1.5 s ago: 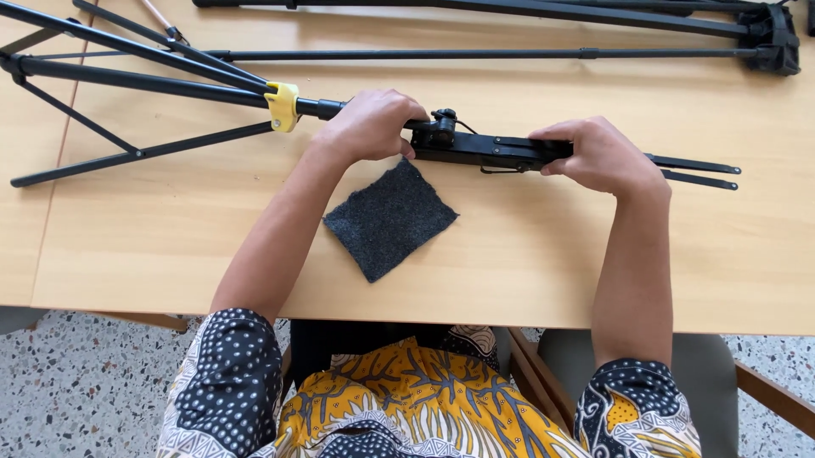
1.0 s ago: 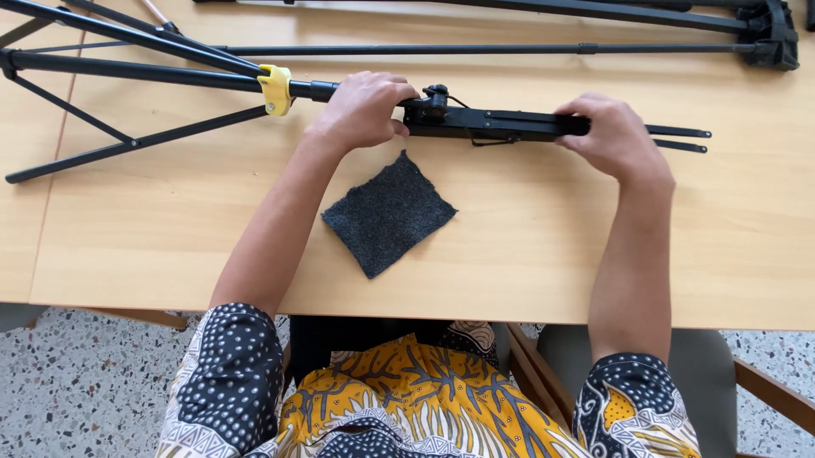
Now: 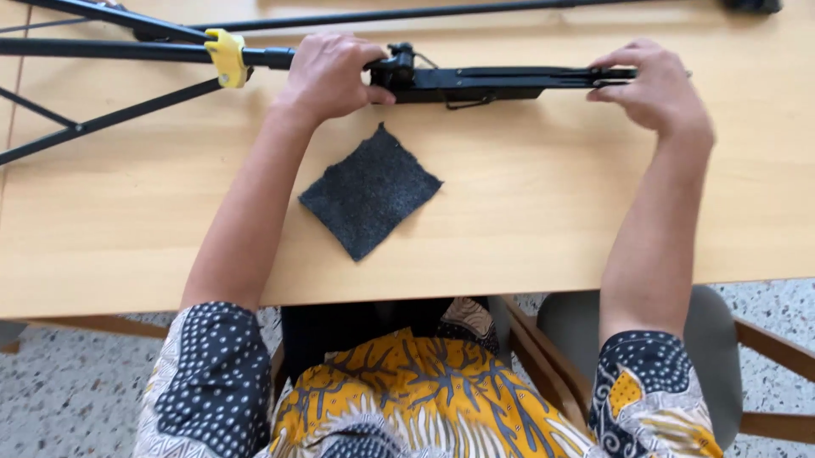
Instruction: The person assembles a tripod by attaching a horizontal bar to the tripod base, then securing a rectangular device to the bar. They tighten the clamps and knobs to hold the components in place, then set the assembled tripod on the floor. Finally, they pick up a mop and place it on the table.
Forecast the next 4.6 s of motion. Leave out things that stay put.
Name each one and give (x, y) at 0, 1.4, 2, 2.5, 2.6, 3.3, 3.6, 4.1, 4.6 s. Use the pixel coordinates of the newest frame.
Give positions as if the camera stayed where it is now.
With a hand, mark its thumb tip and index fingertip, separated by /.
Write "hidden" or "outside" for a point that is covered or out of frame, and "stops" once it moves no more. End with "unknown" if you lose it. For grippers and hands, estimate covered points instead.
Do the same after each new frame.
black folding tripod stand with yellow collar: (381, 69) (374, 51) (370, 59) (371, 61) (370, 62) (375, 73) (375, 72) (380, 78) (376, 81)
left hand: (397, 98)/(379, 63) (390, 58)/(374, 32) (385, 67)/(369, 47) (387, 73)/(370, 50) (388, 78)/(369, 51) (395, 94)/(372, 73) (391, 95)/(373, 71) (394, 108)/(382, 69) (395, 113)/(378, 68)
right hand: (592, 95)/(592, 67) (550, 48)/(541, 58) (556, 51)/(534, 57) (570, 44)/(557, 51) (571, 46)/(562, 53) (479, 98)/(497, 62) (483, 104)/(505, 90) (483, 97)/(513, 94) (519, 127)/(525, 92)

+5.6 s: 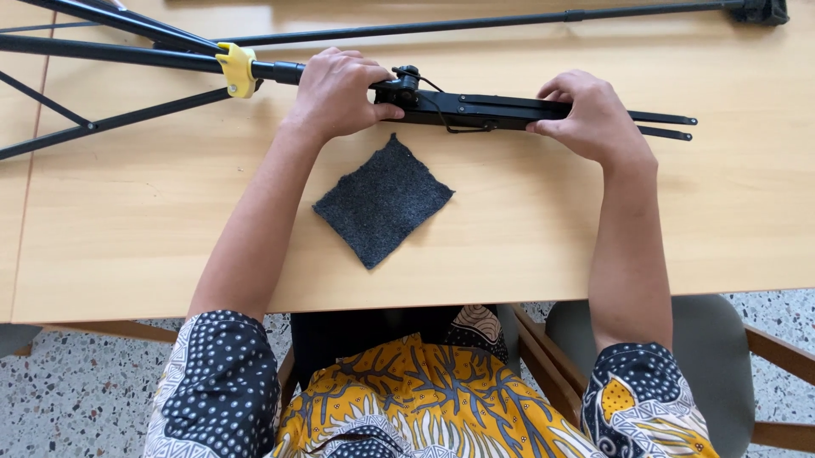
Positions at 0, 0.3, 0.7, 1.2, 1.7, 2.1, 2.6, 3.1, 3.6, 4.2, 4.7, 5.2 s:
right hand: (532, 128)/(543, 105) (542, 132)/(547, 105) (543, 144)/(544, 120) (538, 141)/(537, 114) (534, 136)/(533, 114) (521, 118)/(524, 92) (396, 65)/(413, 76) (403, 76)/(405, 89) (384, 67)/(414, 92) (417, 77)/(400, 80) (408, 79)/(397, 83) (407, 77)/(398, 79)

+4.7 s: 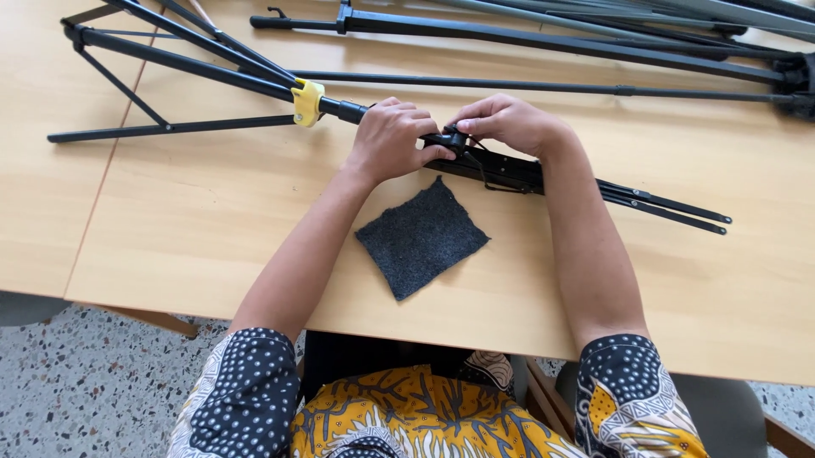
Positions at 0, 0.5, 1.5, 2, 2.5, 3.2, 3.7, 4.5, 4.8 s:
left hand: (453, 155)/(434, 135) (455, 155)/(435, 137) (455, 153)/(435, 136) (460, 154)/(431, 140) (459, 154)/(434, 135) (454, 153)/(437, 127) (433, 157)/(409, 112) (430, 157)/(407, 123) (436, 162)/(417, 115)
right hand: (460, 129)/(449, 130) (459, 126)/(451, 127) (457, 124)/(449, 124) (479, 111)/(473, 124) (454, 126)/(449, 130) (452, 129)/(447, 133) (450, 127)/(473, 133) (458, 130)/(446, 125) (460, 131)/(449, 120)

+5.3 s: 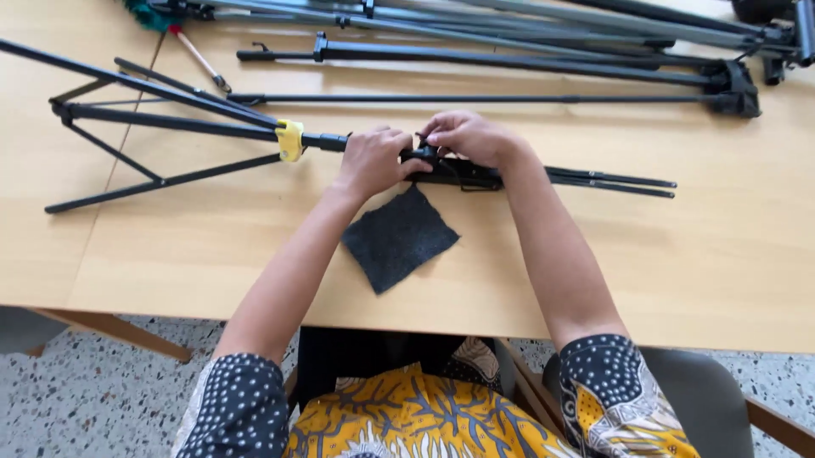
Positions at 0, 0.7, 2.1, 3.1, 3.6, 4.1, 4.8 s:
black folding tripod stand with yellow collar: (410, 155) (392, 155) (2, 424) outside (43, 441) (55, 420) (115, 391)
left hand: (427, 169)/(404, 154) (392, 180)/(372, 152) (100, 352)/(71, 374) (12, 412)/outside (54, 404)/(20, 407) (25, 427)/outside (286, 162)/(275, 127)
right hand: (428, 142)/(419, 134) (527, 146)/(540, 137) outside/(24, 259) (36, 419)/(34, 395) (66, 416)/(54, 390) (73, 414)/(63, 387) (441, 110)/(448, 84)

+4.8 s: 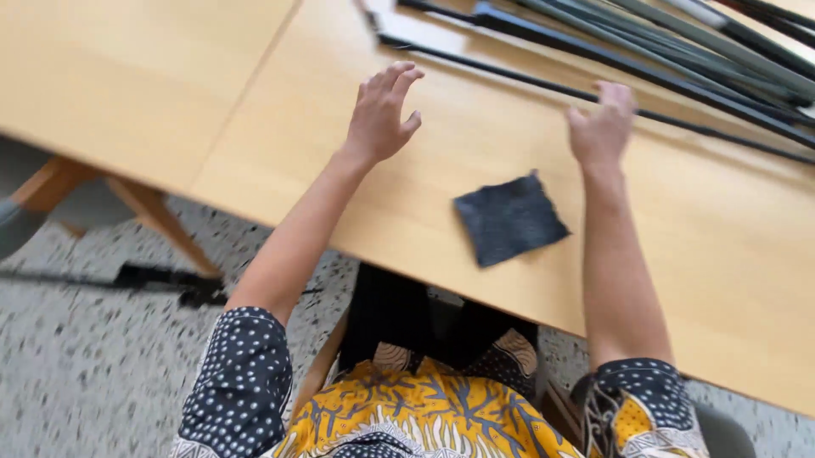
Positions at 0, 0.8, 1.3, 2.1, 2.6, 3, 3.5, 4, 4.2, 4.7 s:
black three-legged easel with blocky plastic head: (637, 76) (557, 97) (511, 84) (501, 94) (482, 76) (450, 74) (404, 33) (400, 26) (396, 21) (391, 28)
left hand: (413, 116)/(418, 80) (388, 102)/(388, 96) (453, 88)/(457, 54) (478, 95)/(467, 69) (452, 74)/(449, 35) (507, 149)/(523, 110) (459, 105)/(474, 77) (441, 86)/(465, 70) (433, 80)/(456, 64) (502, 129)/(526, 104)
right hand: (569, 112)/(586, 89) (660, 156)/(695, 135) (625, 139)/(634, 132) (616, 136)/(633, 138) (572, 157)/(599, 120) (549, 162)/(570, 122) (599, 145)/(604, 127) (602, 141)/(601, 133) (602, 137)/(593, 131) (601, 144)/(596, 134)

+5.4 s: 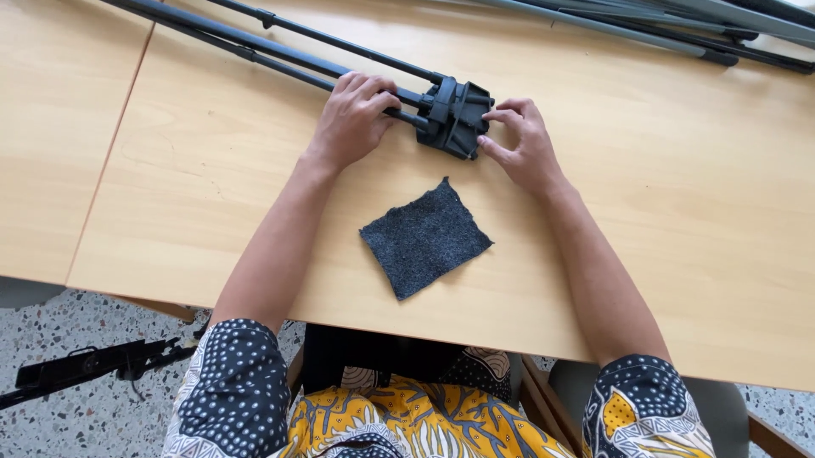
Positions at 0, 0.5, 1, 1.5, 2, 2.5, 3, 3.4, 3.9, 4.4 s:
black three-legged easel with blocky plastic head: (229, 32) (230, 39) (220, 43) (216, 41) (220, 43) (214, 46) (228, 59) (243, 69) (243, 83) (276, 97)
dark grey cloth: (424, 238) (421, 233) (479, 128) (470, 111) (496, 108) (482, 134) (538, 134) stops
left hand: (397, 117)/(396, 106) (392, 120)/(393, 113) (411, 119)/(418, 90) (407, 115)/(405, 100) (401, 113)/(402, 100) (396, 118)/(399, 107) (415, 136)/(418, 124) (426, 154)/(432, 135) (421, 143)/(412, 143) (430, 157)/(402, 161)
right hand: (480, 139)/(485, 117) (428, 229)/(423, 216) (448, 145)/(458, 103) (476, 129)/(477, 106) (492, 119)/(491, 107) (475, 161)/(474, 154) (471, 150)/(485, 116) (453, 176)/(468, 123) (455, 172)/(448, 136) (455, 192)/(450, 163)

